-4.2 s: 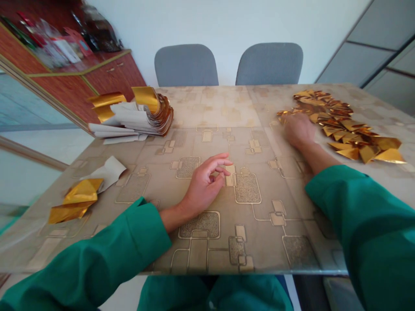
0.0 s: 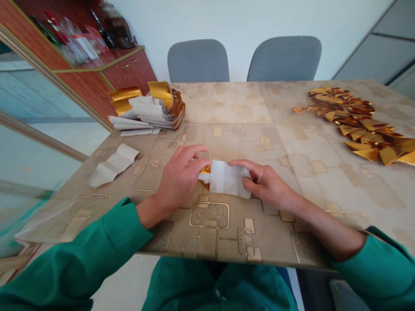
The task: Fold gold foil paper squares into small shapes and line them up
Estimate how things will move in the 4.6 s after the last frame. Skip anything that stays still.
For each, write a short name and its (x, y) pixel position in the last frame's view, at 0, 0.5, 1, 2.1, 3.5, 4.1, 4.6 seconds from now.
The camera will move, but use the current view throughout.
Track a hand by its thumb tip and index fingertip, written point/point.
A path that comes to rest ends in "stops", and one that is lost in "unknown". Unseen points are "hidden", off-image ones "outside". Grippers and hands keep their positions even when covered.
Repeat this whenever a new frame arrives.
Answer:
gold foil paper square with white back: (225, 179) (227, 186) (227, 178) (230, 184) stops
left hand: (207, 167)/(215, 166) (221, 202)/(218, 186) (232, 218)/(226, 207) (223, 190)/(225, 163) (225, 198)/(229, 194) (222, 199)/(231, 194) (228, 204)/(226, 191)
right hand: (243, 182)/(229, 167) (247, 204)/(235, 190) (249, 201)/(243, 206) (237, 179)/(247, 188) (239, 177)/(239, 172) (242, 174)/(243, 176) (234, 203)/(233, 189)

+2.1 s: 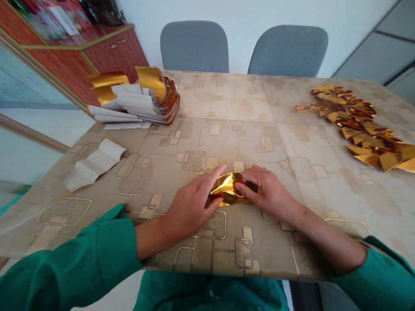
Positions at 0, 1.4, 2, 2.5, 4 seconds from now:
left hand: (219, 195)/(224, 167) (222, 204)/(226, 199) (219, 205)/(229, 200) (225, 211)/(223, 196) (218, 185)/(215, 186)
right hand: (235, 184)/(246, 194) (238, 181)/(237, 175) (240, 177)/(241, 179) (231, 209)/(230, 194) (236, 182)/(238, 190)

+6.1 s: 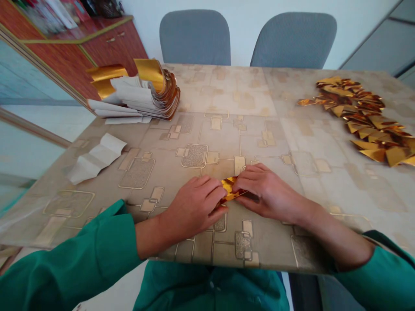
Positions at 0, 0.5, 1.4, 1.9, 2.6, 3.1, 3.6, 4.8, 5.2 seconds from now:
gold foil paper square with white back: (229, 188) (225, 185) (224, 185) (224, 186) (227, 185) (231, 179) (230, 177) (229, 179) (233, 180)
left hand: (228, 210)/(222, 200) (220, 191)/(221, 183) (218, 207)/(227, 196) (203, 211)/(216, 201) (223, 190)/(224, 179) (226, 194)/(221, 190) (225, 189)/(218, 190) (215, 202)/(225, 194) (228, 191)/(222, 193)
right hand: (237, 195)/(237, 198) (234, 185)/(235, 187) (229, 185)/(232, 171) (242, 177)/(237, 169) (233, 187)/(233, 176) (240, 187)/(242, 190) (240, 187)/(243, 188) (243, 180)/(249, 175) (246, 173)/(240, 169)

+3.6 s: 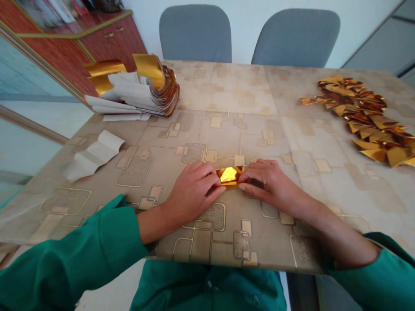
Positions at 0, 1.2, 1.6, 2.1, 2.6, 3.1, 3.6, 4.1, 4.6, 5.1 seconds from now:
gold foil paper square with white back: (229, 176) (228, 177) (232, 179) (234, 174) (231, 175) (230, 181) (232, 189) (235, 192) stops
left hand: (223, 187)/(217, 189) (213, 201)/(223, 193) (227, 190)/(221, 191) (225, 186)/(226, 177) (233, 193)/(226, 175) (234, 195)/(224, 185) (231, 206)/(225, 196) (231, 213)/(228, 206) (227, 211)/(225, 204) (230, 210)/(225, 204)
right hand: (239, 185)/(242, 187) (242, 179)/(248, 174) (245, 172)/(239, 168) (243, 177)/(246, 182) (248, 180)/(249, 186) (246, 187)/(247, 189) (246, 196)/(241, 198) (245, 218)/(244, 204) (249, 199)/(249, 201) (255, 197)/(250, 198)

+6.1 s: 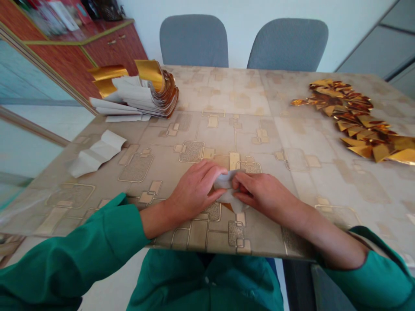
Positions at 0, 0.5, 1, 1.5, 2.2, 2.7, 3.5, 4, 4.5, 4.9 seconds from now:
gold foil paper square with white back: (228, 189) (234, 192) (232, 192) (232, 195) (228, 180) (225, 178) (225, 177) (227, 177) (226, 179) (224, 175)
left hand: (227, 187)/(225, 176) (230, 191)/(226, 194) (219, 200)/(225, 198) (219, 198)/(225, 197) (219, 193)/(224, 189) (226, 199)/(224, 187) (223, 189)/(223, 191) (228, 187)/(221, 184) (222, 184)/(219, 182) (224, 192)/(227, 189)
right hand: (237, 194)/(238, 191) (238, 188)/(241, 186) (244, 191)/(241, 189) (235, 178)/(242, 182) (242, 182)/(235, 186) (230, 197)/(231, 192) (229, 201)/(233, 194) (228, 190)/(234, 195) (232, 190)/(231, 187) (232, 188)/(232, 185)

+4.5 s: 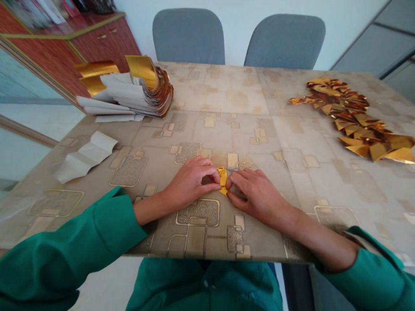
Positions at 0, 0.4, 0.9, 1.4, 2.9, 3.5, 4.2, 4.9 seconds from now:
left hand: (220, 186)/(217, 184) (222, 195)/(225, 192) (204, 197)/(216, 192) (215, 197)/(221, 195) (215, 206)/(228, 199) (216, 210)/(229, 199) (217, 212)/(229, 199) (222, 191)/(217, 189)
right hand: (231, 192)/(230, 189) (230, 190)/(230, 187) (230, 192)/(229, 187) (231, 192)/(228, 186) (232, 191)/(236, 192) (230, 193)/(234, 178) (233, 192)/(227, 194) (238, 192)/(230, 188)

